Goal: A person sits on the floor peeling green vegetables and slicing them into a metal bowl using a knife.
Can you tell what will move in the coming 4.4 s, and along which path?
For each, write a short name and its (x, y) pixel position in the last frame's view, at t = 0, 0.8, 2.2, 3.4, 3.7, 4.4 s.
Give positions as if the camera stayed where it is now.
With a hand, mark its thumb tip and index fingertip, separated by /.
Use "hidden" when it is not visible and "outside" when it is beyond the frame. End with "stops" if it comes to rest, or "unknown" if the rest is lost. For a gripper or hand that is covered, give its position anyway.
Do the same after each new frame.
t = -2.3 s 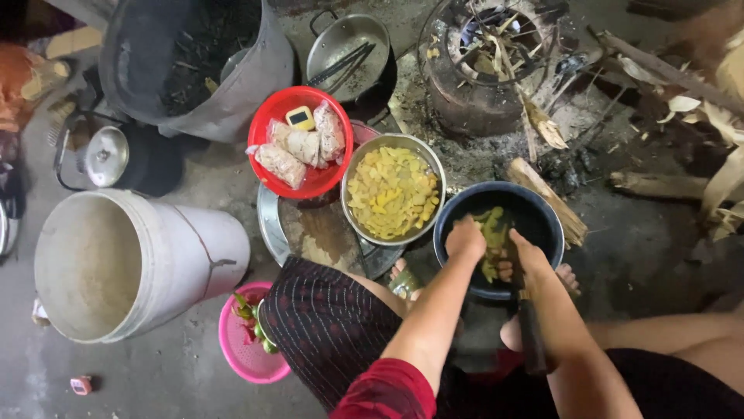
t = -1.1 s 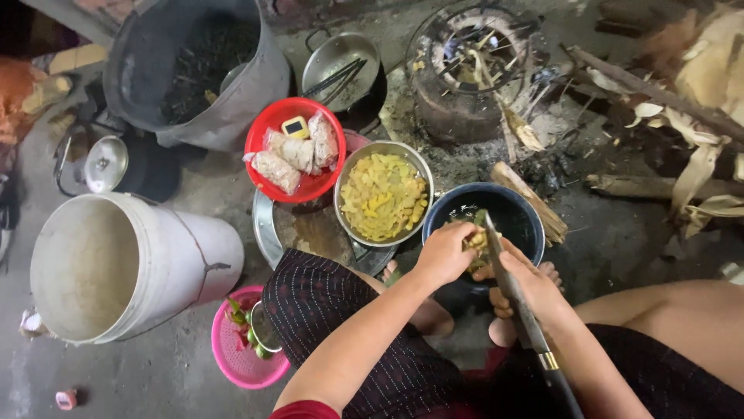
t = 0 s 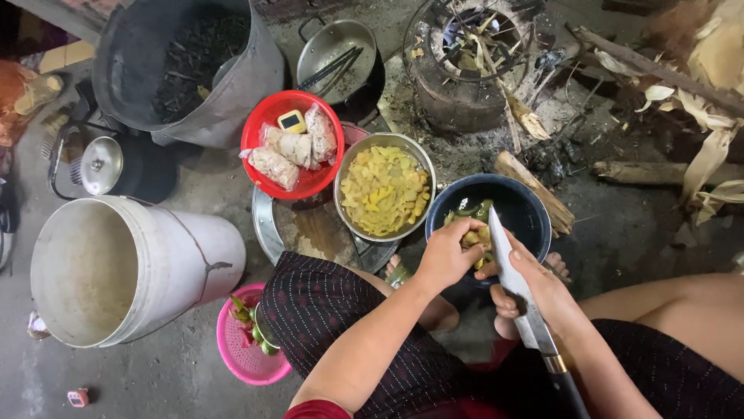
left hand: (479, 250)/(480, 228) (479, 243)/(484, 225) (478, 243)/(480, 227) (479, 240)/(473, 212) (474, 238)/(470, 207) (472, 240)/(475, 217)
right hand: (513, 254)/(496, 227) (521, 253)/(500, 230) (531, 252)/(507, 232) (520, 252)/(506, 228) (525, 253)/(516, 224) (521, 248)/(505, 222)

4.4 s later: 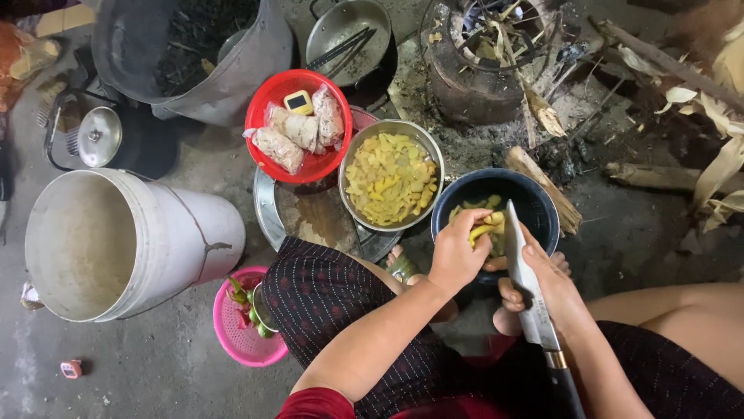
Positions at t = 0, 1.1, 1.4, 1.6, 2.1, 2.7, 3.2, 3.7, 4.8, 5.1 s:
left hand: (484, 235)/(489, 212) (496, 230)/(485, 214) (494, 231)/(485, 214) (495, 233)/(488, 216) (493, 226)/(486, 213) (489, 223)/(479, 209) (477, 225)/(487, 218) (491, 238)/(492, 218) (494, 233)/(486, 227) (492, 239)/(488, 224)
right hand: (534, 247)/(518, 219) (533, 248)/(516, 224) (532, 248)/(513, 227) (530, 247)/(514, 223) (527, 250)/(514, 226) (536, 248)/(516, 229) (536, 246)/(509, 232) (528, 248)/(510, 229) stops

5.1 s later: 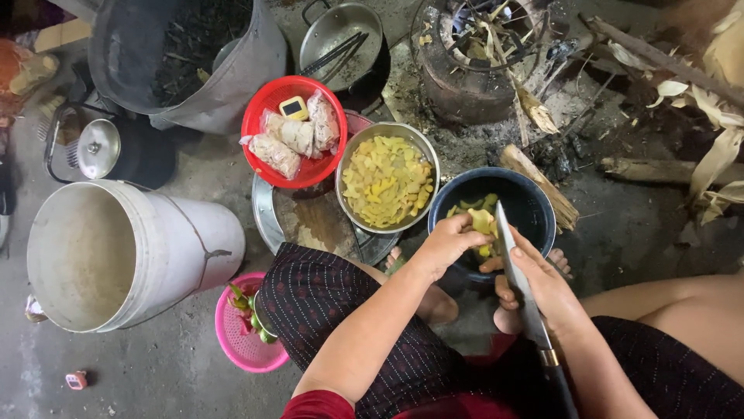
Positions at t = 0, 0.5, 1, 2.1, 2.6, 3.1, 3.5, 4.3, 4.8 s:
knobby yellow-green vegetable piece: (481, 222) (481, 233) (484, 232) (483, 234) (486, 234) (497, 233) (494, 234) (490, 221) (486, 224)
left hand: (488, 239)/(483, 224) (488, 247)/(485, 224) (484, 246)/(487, 223) (489, 241)/(485, 228) (493, 246)/(489, 231) (490, 239)/(488, 228) (487, 252)/(492, 224) (485, 231)/(478, 216) (478, 224)/(476, 212)
right hand: (519, 249)/(508, 224) (513, 254)/(508, 221) (519, 251)/(508, 222) (517, 251)/(515, 229) (532, 247)/(513, 228) (533, 246)/(518, 220) (538, 246)/(525, 218) (534, 246)/(517, 221) (531, 248)/(514, 224)

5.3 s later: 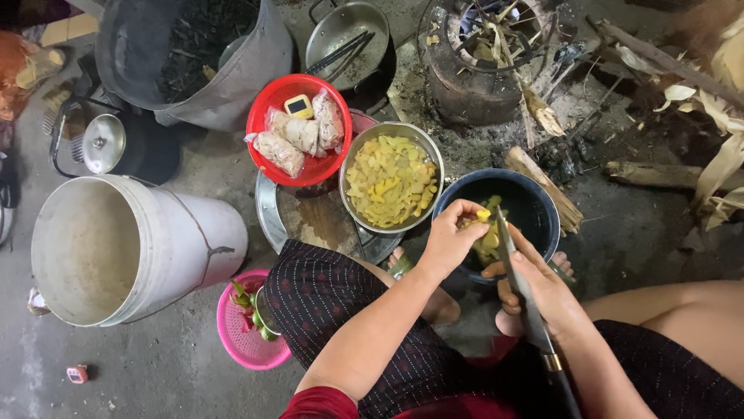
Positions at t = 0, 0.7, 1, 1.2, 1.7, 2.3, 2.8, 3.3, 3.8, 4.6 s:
left hand: (486, 227)/(484, 212) (491, 230)/(490, 215) (487, 222)/(483, 208) (488, 221)/(482, 209) (476, 220)/(479, 213) (476, 216)/(473, 202) (476, 214)/(479, 200) (476, 213)/(490, 216) (482, 217)/(488, 211) (491, 227)/(481, 216)
right hand: (518, 253)/(510, 224) (529, 249)/(514, 223) (526, 250)/(510, 224) (529, 252)/(513, 227) (521, 252)/(505, 228) (517, 252)/(498, 228) (519, 252)/(496, 234) (511, 257)/(497, 229) (525, 247)/(509, 224) (535, 243)/(503, 235)

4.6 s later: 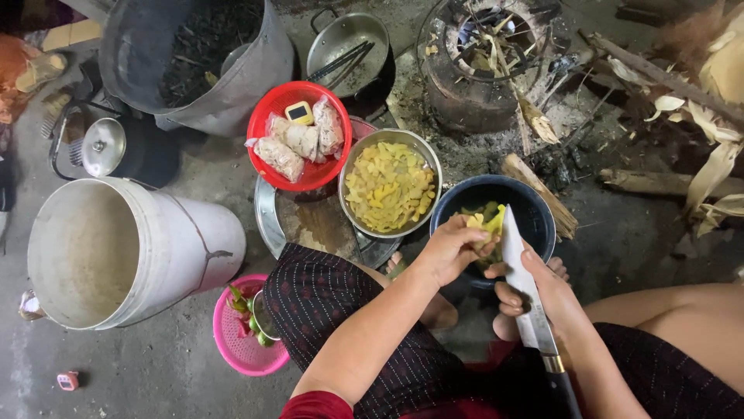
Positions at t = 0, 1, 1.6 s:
left hand: (489, 233)/(478, 222) (485, 241)/(494, 221) (473, 239)/(494, 225)

